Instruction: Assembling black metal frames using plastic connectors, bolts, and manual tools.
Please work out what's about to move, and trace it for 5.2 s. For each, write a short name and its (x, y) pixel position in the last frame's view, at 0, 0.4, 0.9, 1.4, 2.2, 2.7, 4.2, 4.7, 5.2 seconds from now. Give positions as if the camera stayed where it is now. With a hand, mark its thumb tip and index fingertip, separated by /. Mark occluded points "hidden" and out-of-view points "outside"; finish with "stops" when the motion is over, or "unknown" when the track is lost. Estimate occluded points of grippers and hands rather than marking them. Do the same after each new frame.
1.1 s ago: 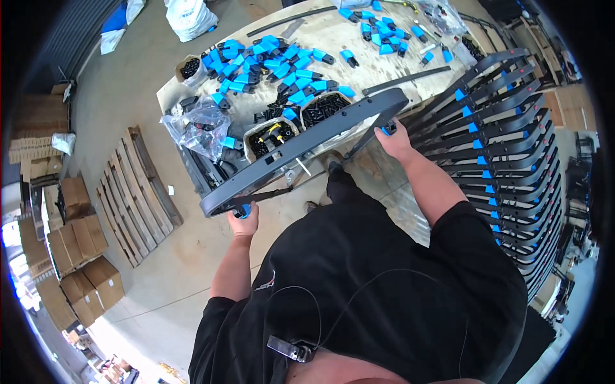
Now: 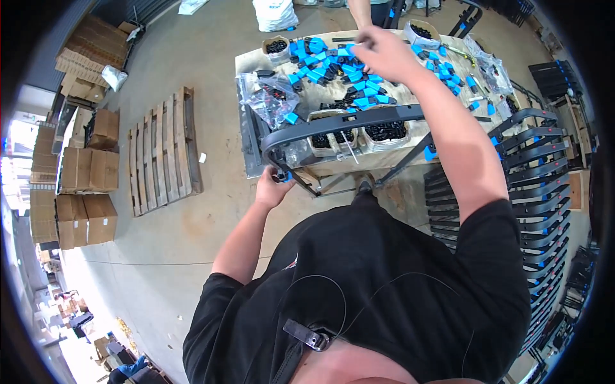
small red and black plastic switch: hidden hidden hidden (279, 86) (340, 116) (348, 115) stops
left hand: (292, 184)/(277, 173) (253, 149)/(252, 147) (277, 106)/(273, 104) (282, 93)/(284, 81) (343, 123)/(346, 105) (344, 123)/(339, 111) (345, 123)/(343, 112) (347, 130)/(344, 110) (343, 138)/(343, 109)
right hand: (354, 53)/(359, 46) (337, 91)/(340, 87) (334, 100)/(339, 96) (334, 97)/(339, 92) (337, 91)/(343, 88) (333, 91)/(341, 89) (337, 91)/(346, 88) (335, 92)/(343, 92) (339, 89)/(352, 91)

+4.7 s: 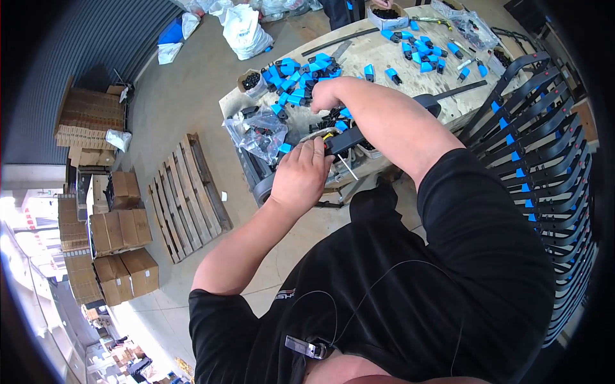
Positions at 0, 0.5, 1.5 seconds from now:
black U-shaped metal frame with blue connectors: (346, 140) (346, 140) (352, 223)
small red and black plastic switch: (327, 147) (324, 148) (347, 224)
left hand: (328, 160)/(319, 140) (327, 168)/(318, 139) (297, 218)/(291, 213)
right hand: (316, 114)/(325, 110) (319, 109)/(333, 107) (317, 200)/(322, 189)

